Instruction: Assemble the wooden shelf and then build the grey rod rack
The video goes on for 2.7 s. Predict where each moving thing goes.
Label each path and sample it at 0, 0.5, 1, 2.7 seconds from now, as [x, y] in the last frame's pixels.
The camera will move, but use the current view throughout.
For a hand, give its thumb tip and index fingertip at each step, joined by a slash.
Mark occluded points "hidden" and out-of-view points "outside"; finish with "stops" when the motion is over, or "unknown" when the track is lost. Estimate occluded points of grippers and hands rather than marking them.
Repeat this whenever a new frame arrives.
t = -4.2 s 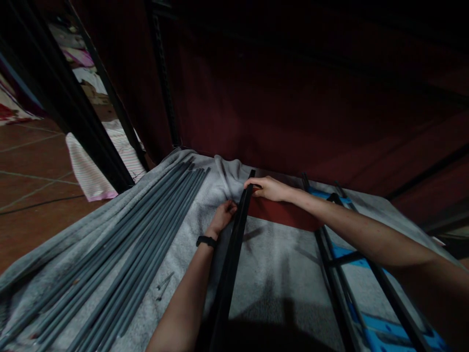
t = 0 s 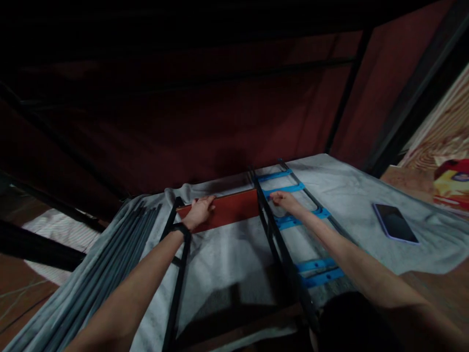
left hand: [213, 207]/[217, 199] [233, 203]/[234, 188] [242, 199]/[243, 182] [248, 199]/[253, 194]

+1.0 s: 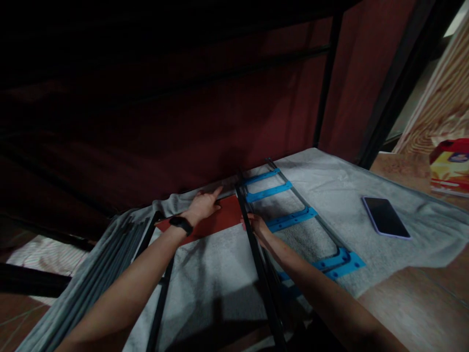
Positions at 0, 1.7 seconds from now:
black metal side frame: [259, 254] [246, 254]
red-brown wooden shelf board: [207, 219] [189, 227]
left hand: [222, 208]/[223, 190] [227, 208]/[233, 203]

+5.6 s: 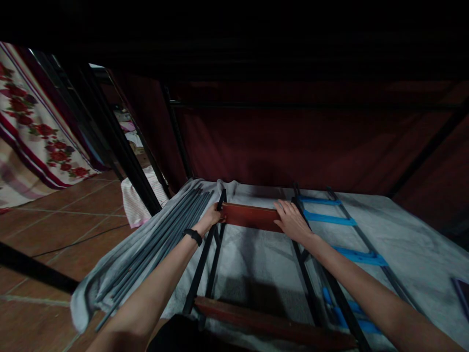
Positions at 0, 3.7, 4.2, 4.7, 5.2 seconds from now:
left hand: [229, 213]/[228, 205] [222, 224]/[223, 226] [222, 224]/[223, 226] [215, 226]/[218, 225] [175, 276]/[179, 276]
right hand: [278, 220]/[274, 205] [272, 210]/[272, 211] stops

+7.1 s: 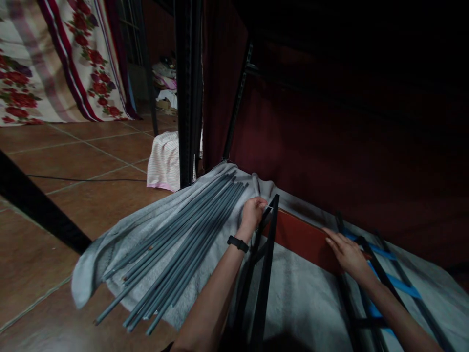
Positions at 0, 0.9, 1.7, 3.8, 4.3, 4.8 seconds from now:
black metal side frame: [259, 269] [259, 269] [259, 269] [259, 269] [258, 262] [259, 258]
left hand: [264, 205]/[267, 207] [275, 206]/[270, 207] [275, 207]/[270, 205] [279, 205]/[273, 205] [284, 213]/[278, 205] [279, 212]/[275, 203]
right hand: [328, 241]/[322, 229] [329, 239]/[318, 232] [329, 236]/[320, 230] [330, 236]/[320, 231] [327, 239]/[322, 235] [308, 229]/[300, 219]

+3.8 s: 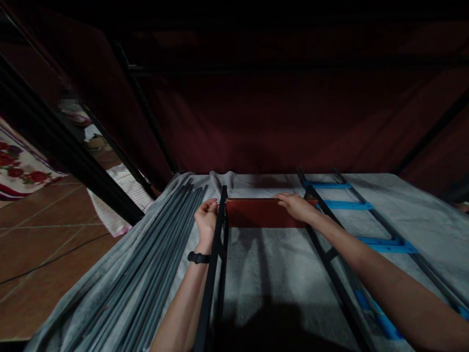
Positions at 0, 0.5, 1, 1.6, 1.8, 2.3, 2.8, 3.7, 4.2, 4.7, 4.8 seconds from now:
right hand: [280, 203]/[272, 202] [279, 205]/[276, 204] [258, 206]/[251, 200] stops

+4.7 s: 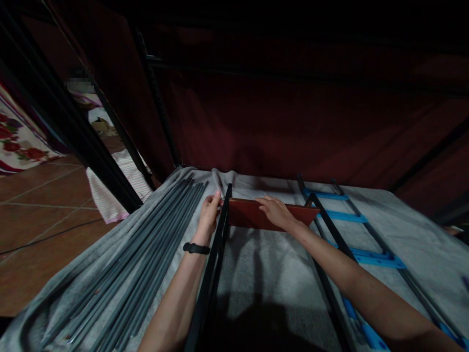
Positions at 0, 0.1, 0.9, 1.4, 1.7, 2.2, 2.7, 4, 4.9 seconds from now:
red-brown wooden shelf board: [268, 215] [268, 215] [267, 216] [269, 215] [268, 216] [269, 216] [268, 216] [270, 219] [318, 224]
silver screw: hidden hidden hidden hidden hidden hidden hidden [165, 279] [332, 243]
left hand: [223, 194]/[222, 199] [224, 195]/[222, 201] [225, 198]/[223, 197] [222, 194]/[222, 199] [225, 196]/[223, 198] [223, 196]/[222, 203] [225, 197]/[224, 206] [164, 283]/[168, 280] [347, 244]/[320, 233]
right hand: [261, 207]/[254, 201] [261, 207]/[254, 201] [261, 207]/[253, 201] [261, 207]/[254, 201] [261, 207]/[253, 201] [261, 207]/[254, 201] [261, 207]/[254, 201] [268, 217]/[259, 201] [348, 258]/[329, 236]

